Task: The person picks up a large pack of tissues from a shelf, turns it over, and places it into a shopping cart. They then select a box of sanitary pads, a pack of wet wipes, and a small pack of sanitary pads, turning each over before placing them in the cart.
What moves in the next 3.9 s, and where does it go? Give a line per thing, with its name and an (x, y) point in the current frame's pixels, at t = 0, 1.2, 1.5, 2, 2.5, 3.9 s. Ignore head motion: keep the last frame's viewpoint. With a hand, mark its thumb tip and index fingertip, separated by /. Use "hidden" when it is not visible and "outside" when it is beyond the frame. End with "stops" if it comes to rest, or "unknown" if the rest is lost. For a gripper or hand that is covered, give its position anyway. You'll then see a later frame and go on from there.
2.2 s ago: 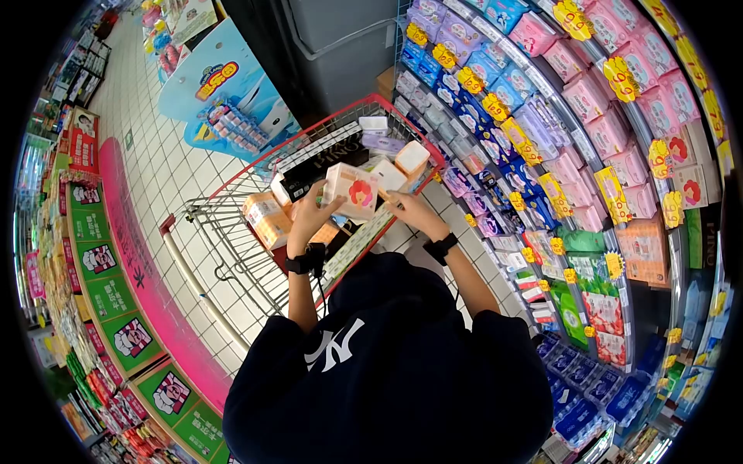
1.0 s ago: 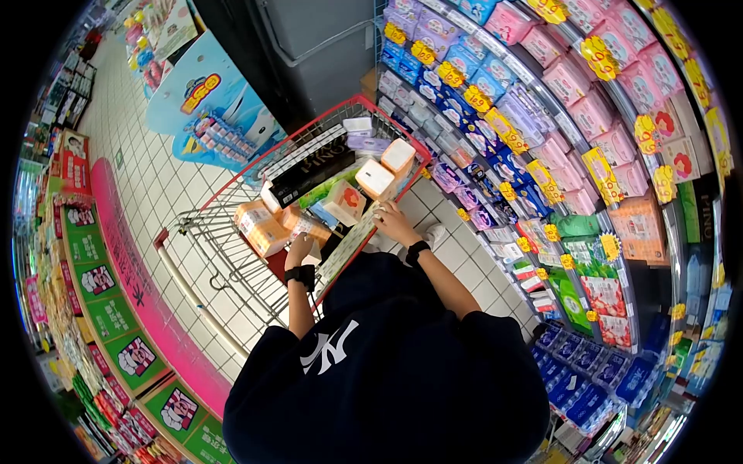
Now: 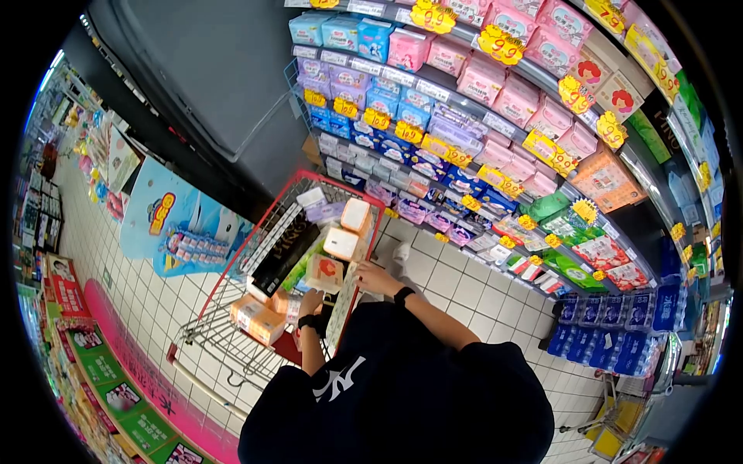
small bright blue sanitary pad pack: (374, 38) (373, 42) (369, 45) (367, 45) (356, 44) (338, 190)
left hand: (323, 290)/(319, 292) (332, 225)/(324, 224) (337, 212)/(329, 212) (333, 208)/(326, 208) (334, 206)/(326, 205) (328, 225)/(303, 202)
right hand: (356, 279)/(354, 273) (371, 44)/(382, 22) (367, 38)/(382, 23) (368, 45)/(378, 20) (367, 45)/(362, 17) (328, 159)/(320, 133)

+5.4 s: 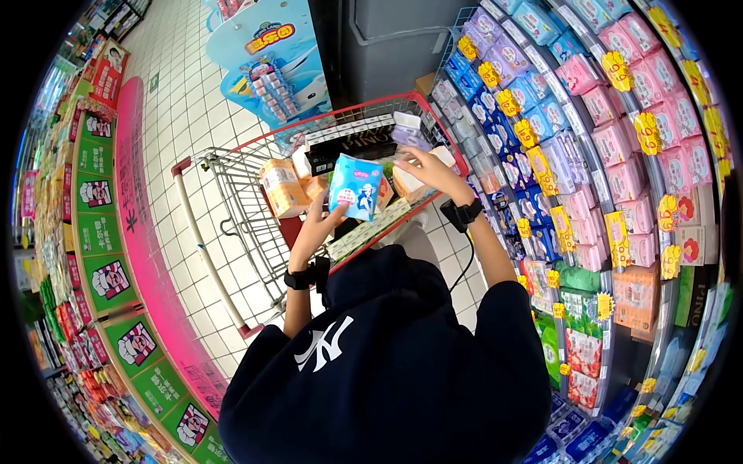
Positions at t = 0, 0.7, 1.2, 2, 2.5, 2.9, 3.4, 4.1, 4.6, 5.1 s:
small bright blue sanitary pad pack: (355, 188) (340, 209) (347, 207) stops
left hand: (346, 202)/(337, 187) (331, 213)/(332, 212) (343, 218)/(340, 213) (352, 209)/(346, 202) (357, 204)/(351, 200) (362, 206)/(354, 201) (382, 194)/(374, 188) (420, 178)/(413, 172) (429, 177)/(406, 153) (428, 178)/(405, 149)
right hand: (399, 162)/(399, 150) (400, 201)/(403, 196) (399, 199)/(402, 195) (398, 201)/(397, 196) (403, 197)/(400, 190) (416, 190)/(414, 184) (430, 182)/(428, 177) (450, 172)/(446, 170) (504, 133)/(501, 127) (584, 93)/(594, 88)

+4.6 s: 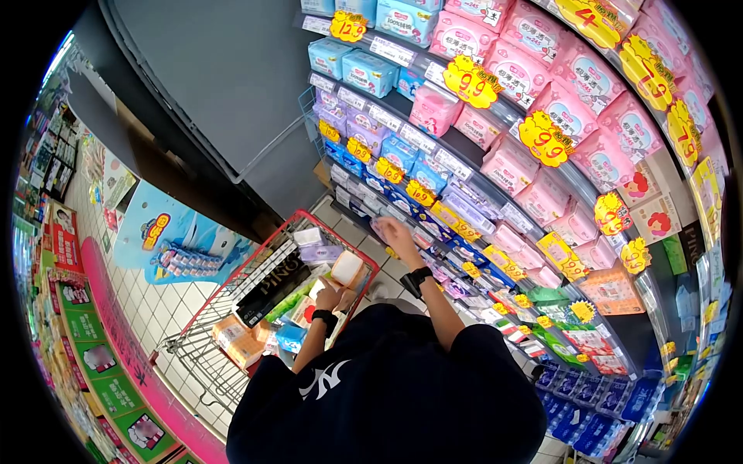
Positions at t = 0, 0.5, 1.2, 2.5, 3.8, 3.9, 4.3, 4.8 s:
small pink sanitary pad pack: (435, 110) (435, 110) (433, 109) (453, 150) (394, 286) (388, 295) (376, 320) (340, 339)
left hand: (345, 287)/(316, 273) (347, 285)/(315, 269) (346, 286)/(313, 270) (337, 271)/(324, 262) (369, 321)/(363, 285) (362, 328)/(358, 294) (348, 352)/(346, 321) (318, 372)/(311, 344)
right hand: (383, 225)/(379, 219) (441, 141)/(451, 124) (429, 119)/(462, 99) (447, 168)/(486, 142) (415, 284)/(426, 263) (409, 294)/(420, 272) (398, 322)/(406, 302) (356, 341)/(359, 321)

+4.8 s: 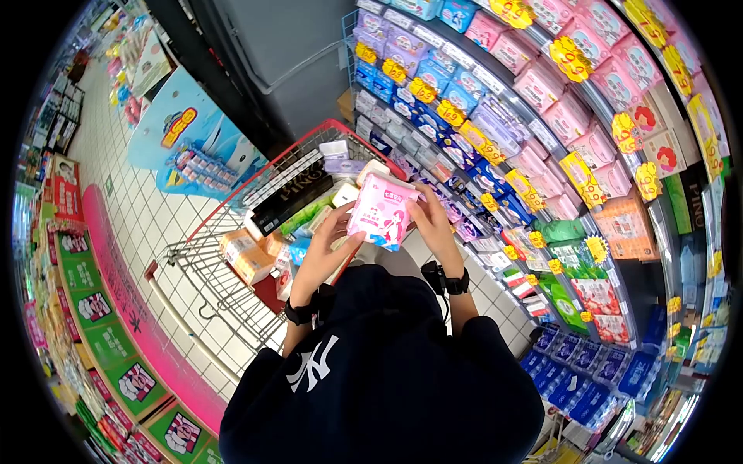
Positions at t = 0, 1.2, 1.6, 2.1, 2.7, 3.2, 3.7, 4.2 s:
small pink sanitary pad pack: (382, 211) (338, 235) (337, 233) (337, 232) (337, 232) (338, 233) (340, 233) (333, 223)
left hand: (363, 232)/(357, 202) (324, 245)/(326, 237) (327, 255)/(325, 246) (325, 256)/(321, 250) (343, 266)/(327, 246) (352, 270)/(339, 246) (359, 266)/(356, 245) (361, 257)/(357, 244)
right hand: (407, 200)/(409, 184) (345, 246)/(345, 234) (347, 249)/(347, 239) (349, 250)/(348, 240) (350, 252)/(351, 243) (354, 249)/(352, 238) (364, 235)/(359, 225) (377, 203)/(375, 198)

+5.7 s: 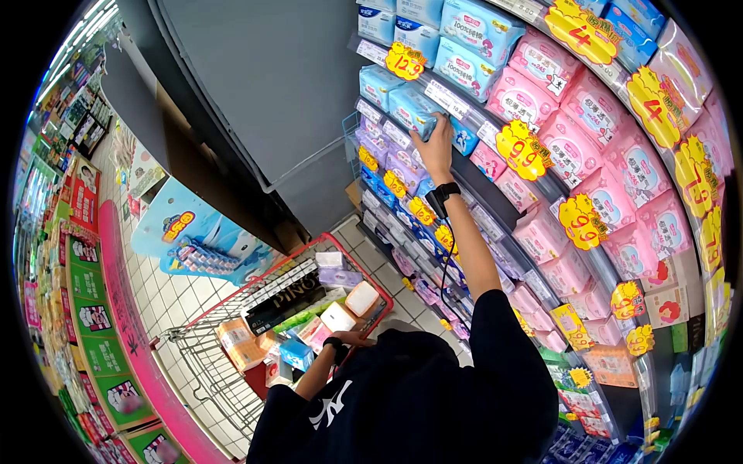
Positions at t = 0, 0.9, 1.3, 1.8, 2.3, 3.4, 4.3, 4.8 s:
wide light blue cotton pad pack: (414, 110) (419, 111) (417, 116) (413, 167) (402, 240) (359, 388) (350, 446) (345, 442)
left hand: (373, 341)/(366, 339) (372, 344)/(369, 335) (372, 346)/(368, 339) (370, 311)/(368, 295) (353, 306)/(353, 288) (313, 389)/(303, 352) (312, 426)/(311, 393) (316, 425)/(317, 393)
right hand: (414, 129)/(435, 111) (421, 131)/(439, 122) (428, 138)/(444, 127) (426, 190)/(449, 177) (430, 257)/(454, 240) (403, 396)/(416, 386) (395, 449)/(408, 446) (393, 437)/(402, 431)

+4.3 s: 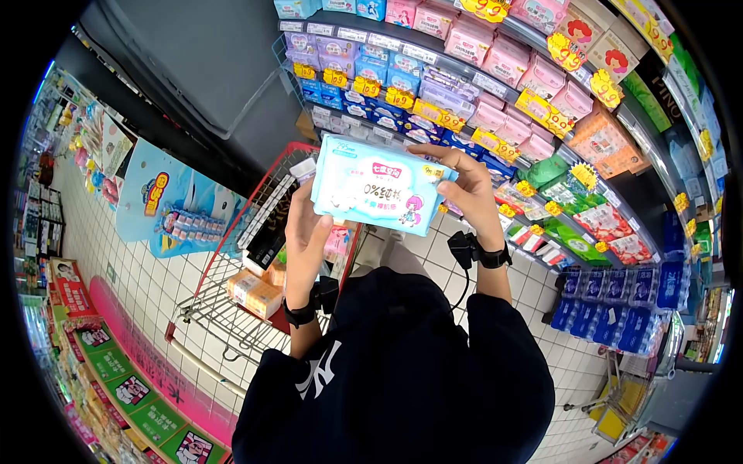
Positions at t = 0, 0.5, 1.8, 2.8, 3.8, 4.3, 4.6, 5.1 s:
wide light blue cotton pad pack: (380, 184) (373, 198) (290, 245) (310, 304) (318, 298) stops
left hand: (331, 212)/(316, 176) (338, 222)/(324, 186) (287, 246)/(281, 237) (306, 308)/(301, 307) (314, 311)/(297, 306) unknown
right hand: (432, 182)/(444, 177) (424, 183)/(430, 177) (330, 232)/(328, 214) (343, 260)/(336, 249) (345, 249)/(344, 245) stops

